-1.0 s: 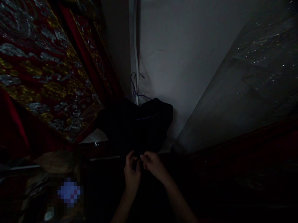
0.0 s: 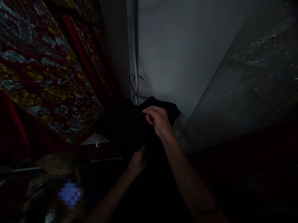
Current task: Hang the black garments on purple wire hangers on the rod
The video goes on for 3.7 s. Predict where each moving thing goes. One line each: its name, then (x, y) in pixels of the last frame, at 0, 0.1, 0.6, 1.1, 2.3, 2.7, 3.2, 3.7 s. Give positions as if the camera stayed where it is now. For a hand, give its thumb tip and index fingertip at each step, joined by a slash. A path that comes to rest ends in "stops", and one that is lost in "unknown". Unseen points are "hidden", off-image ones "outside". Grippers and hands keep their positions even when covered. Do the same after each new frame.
black short-sleeved garment: (136, 138) (136, 135) (137, 139) (132, 141) (125, 142) (135, 164) (140, 167) (131, 158)
purple wire hanger: (136, 101) (136, 101) (136, 101) (136, 101) (136, 101) (136, 101) (136, 101) (139, 110)
left hand: (146, 155)/(151, 146) (145, 146)/(146, 138) (138, 117)/(140, 114) (128, 109)/(127, 109) (86, 118)/(85, 122) (122, 142)/(124, 142) (135, 153)/(138, 156) (109, 147)/(107, 146)
right hand: (146, 110)/(145, 113) (146, 112)/(145, 115) (143, 117)/(144, 120) (138, 124)/(138, 127) (136, 136)/(138, 142) (139, 149)/(141, 143) (145, 133)/(138, 129) (149, 120)/(146, 122)

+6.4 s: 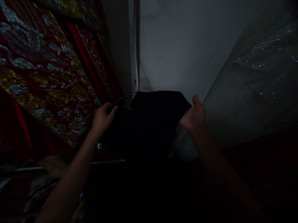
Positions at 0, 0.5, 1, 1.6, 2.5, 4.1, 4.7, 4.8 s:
black short-sleeved garment: (147, 136) (148, 164) (142, 134) (137, 140) (138, 139) (131, 146) (136, 176) (136, 174)
purple wire hanger: (130, 97) (142, 136) (151, 97) (140, 106) stops
left hand: (117, 107)/(116, 108) (144, 129)/(150, 127) (108, 133)/(122, 130) (129, 155)/(127, 155) (145, 163)/(146, 166) unknown

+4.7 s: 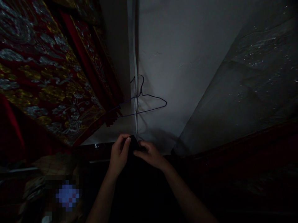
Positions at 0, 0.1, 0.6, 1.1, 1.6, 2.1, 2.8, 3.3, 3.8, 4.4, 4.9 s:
black short-sleeved garment: (136, 173) (135, 171) (141, 159) (138, 157) (141, 161) (149, 147) (141, 145) (143, 155) (133, 175) (139, 142) (137, 142)
purple wire hanger: (139, 103) (139, 103) (139, 103) (148, 110) (143, 113) (142, 107) (141, 105) (133, 113) (112, 140) (137, 103) (133, 106)
left hand: (131, 139)/(132, 139) (129, 138)/(130, 139) (133, 156)/(135, 146) (112, 139)/(110, 140) (115, 113)/(121, 106) (118, 110)/(116, 110) (122, 117)/(119, 111) (126, 111)/(130, 109) (110, 136)/(103, 146) (130, 138)/(132, 131) (134, 153)/(124, 143)
right hand: (134, 153)/(133, 151) (135, 154)/(135, 153) (144, 117)/(139, 116) (158, 118)/(164, 125) (157, 131)/(154, 121) unknown

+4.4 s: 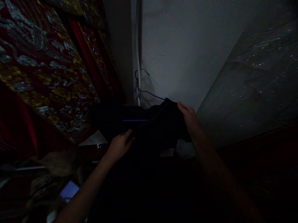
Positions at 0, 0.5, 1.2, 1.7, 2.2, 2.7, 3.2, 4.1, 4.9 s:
black short-sleeved garment: (142, 142) (140, 142) (135, 140) (138, 144) (128, 141) (144, 159) (151, 168) (140, 157) (151, 146)
purple wire hanger: (141, 104) (137, 107) (137, 107) (137, 107) (137, 107) (137, 107) (137, 107) (142, 111) (141, 107)
left hand: (133, 138)/(135, 132) (137, 153)/(127, 143) (137, 150)/(136, 154) (127, 125)/(128, 116) (91, 113)/(96, 117) (132, 140)/(133, 142) (145, 160)/(145, 162) (115, 116)/(118, 109) (123, 109)/(124, 106)
right hand: (175, 102)/(171, 107) (146, 142)/(148, 144) (140, 120)/(142, 127) (136, 112)/(136, 119) (134, 134)/(136, 139) (145, 147)/(146, 150) (151, 133)/(149, 132) (154, 128)/(150, 124) unknown

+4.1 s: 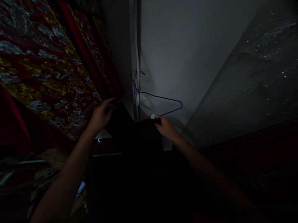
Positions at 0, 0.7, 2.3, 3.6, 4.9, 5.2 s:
black short-sleeved garment: (139, 152) (150, 142) (140, 138) (140, 136) stops
purple wire hanger: (141, 105) (140, 101) (155, 100) (142, 100) stops
left hand: (114, 111)/(116, 104) (122, 104)/(123, 101) (94, 127)/(101, 128) (135, 142)/(135, 142) (142, 151)/(142, 149) (144, 150)/(143, 150)

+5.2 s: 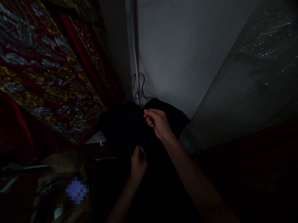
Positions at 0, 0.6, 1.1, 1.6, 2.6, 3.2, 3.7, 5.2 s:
black short-sleeved garment: (139, 138) (143, 143) (135, 149) (142, 176) (150, 175) (156, 170) (141, 159) (147, 143)
purple wire hanger: (141, 102) (141, 102) (141, 102) (141, 102) (158, 107) (158, 108) (153, 109) (140, 103)
left hand: (145, 152)/(145, 152) (138, 110)/(140, 111) (105, 138)/(107, 135) (140, 140)/(142, 140) unknown
right hand: (145, 111)/(146, 118) (144, 117)/(145, 124) (146, 144)/(147, 152) (141, 147)/(136, 143) (162, 124)/(160, 125) (162, 124)/(159, 125) (157, 125)/(155, 127) (183, 107)/(176, 116)

